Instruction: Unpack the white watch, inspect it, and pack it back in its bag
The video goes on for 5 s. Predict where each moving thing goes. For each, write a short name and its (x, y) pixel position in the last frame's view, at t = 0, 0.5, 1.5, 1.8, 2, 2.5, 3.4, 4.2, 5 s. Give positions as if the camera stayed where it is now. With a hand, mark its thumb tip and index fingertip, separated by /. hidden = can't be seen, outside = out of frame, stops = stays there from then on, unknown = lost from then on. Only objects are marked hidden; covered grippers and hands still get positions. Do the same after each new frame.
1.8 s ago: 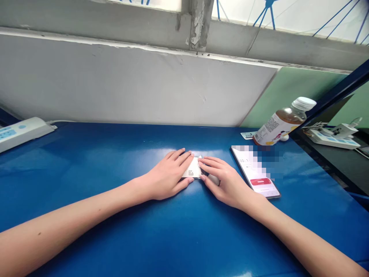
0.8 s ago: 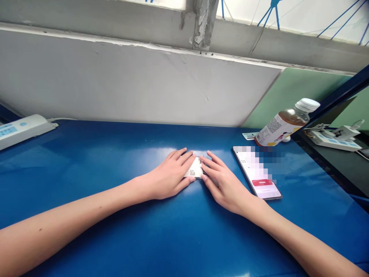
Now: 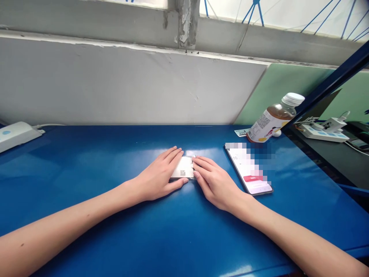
white wristwatch: hidden hidden hidden (203, 166) (205, 166) (198, 172) (194, 170) (193, 166) (194, 164)
clear plastic bag with white card: (184, 168) (184, 168) (188, 172) (199, 167) (201, 168) (200, 182) (197, 179) (195, 175) (193, 173)
left hand: (187, 180)/(186, 154) (187, 180)/(186, 156) (181, 184)/(192, 157) (183, 180)/(190, 151) (184, 185)/(186, 147) (183, 191)/(194, 158) (185, 198)/(192, 160) (184, 196)/(192, 158) (180, 188)/(191, 160)
right hand: (196, 174)/(187, 168) (197, 172)/(189, 164) (206, 170)/(196, 169) (218, 158)/(212, 158) (217, 154)/(210, 154) (200, 181)/(196, 150) (200, 203)/(195, 160) (198, 194)/(197, 154) (202, 176)/(199, 157)

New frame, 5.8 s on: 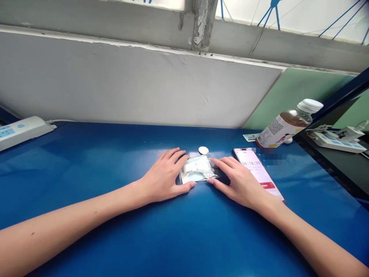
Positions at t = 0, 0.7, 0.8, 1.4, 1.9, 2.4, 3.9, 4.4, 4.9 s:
clear plastic bag with white card: (197, 169) (194, 167) (194, 167) (194, 166) (193, 164) (192, 160) (190, 166) stops
left hand: (194, 184)/(190, 158) (187, 178)/(191, 156) (187, 177)/(192, 156) (190, 174)/(191, 158) (186, 163)/(188, 154) (185, 172)/(188, 147) (186, 179)/(188, 158) (185, 177)/(187, 159) (184, 176)/(185, 156)
right hand: (210, 179)/(207, 162) (210, 181)/(206, 160) (209, 181)/(207, 160) (210, 179)/(205, 159) (208, 164)/(203, 163) (208, 156)/(205, 145) (205, 166)/(198, 156) (208, 165)/(199, 153) (208, 167)/(201, 166)

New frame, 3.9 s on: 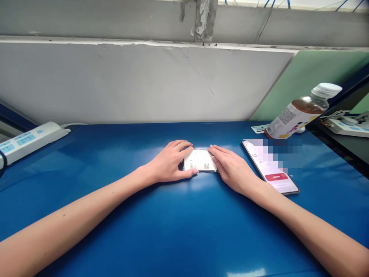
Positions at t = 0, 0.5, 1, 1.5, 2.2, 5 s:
right hand: (215, 160)/(206, 150) (218, 158)/(208, 147) (218, 160)/(210, 160) (214, 159)/(209, 157) (212, 167)/(209, 162) (213, 162)/(208, 156)

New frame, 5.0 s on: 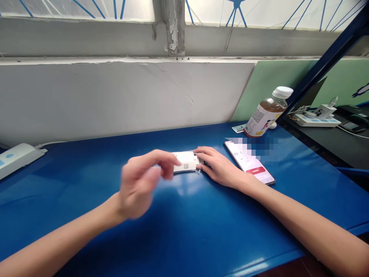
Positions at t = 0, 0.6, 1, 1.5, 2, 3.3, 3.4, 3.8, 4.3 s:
white wristwatch: hidden hidden hidden hidden hidden (203, 146) (201, 147) (180, 146) (181, 133)
right hand: (198, 166)/(194, 161) (197, 166)/(194, 163) (201, 165)/(194, 161) (204, 166)/(197, 157) (202, 167)/(197, 159) (210, 149)/(208, 127) (208, 150)/(202, 132) (186, 146)/(178, 135) (174, 127)/(164, 143)

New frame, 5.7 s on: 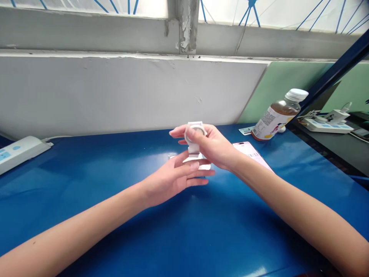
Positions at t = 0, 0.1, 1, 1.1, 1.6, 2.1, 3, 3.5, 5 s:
white wristwatch: (195, 135) (193, 138) (191, 143) (190, 144) (193, 144) (191, 143) (200, 165) (204, 158) (205, 163)
clear plastic bag with white card: (192, 162) (192, 162) (192, 162) (192, 162) (192, 162) (192, 162) (196, 170) (192, 167) (193, 167)
left hand: (203, 162)/(209, 152) (202, 161)/(206, 148) (202, 159)/(206, 165) (202, 159)/(206, 166) (203, 160)/(208, 167) (199, 156)/(206, 166) (194, 173)/(202, 161) (193, 176)/(197, 159) (194, 176)/(195, 159)
right hand: (186, 124)/(174, 134) (178, 135)/(172, 140) (184, 131)/(173, 136) (184, 131)/(173, 136) (189, 123)/(174, 127) (193, 120)/(174, 127) (209, 175)/(202, 165) (215, 164)/(209, 159) (212, 168)/(206, 165)

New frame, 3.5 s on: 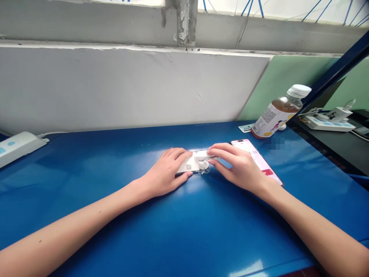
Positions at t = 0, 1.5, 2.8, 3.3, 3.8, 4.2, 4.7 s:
right hand: (213, 161)/(206, 156) (210, 166)/(204, 163) (210, 166)/(203, 158) (204, 178)/(199, 171) (205, 177)/(198, 166) (210, 163)/(206, 162) (205, 176)/(195, 164)

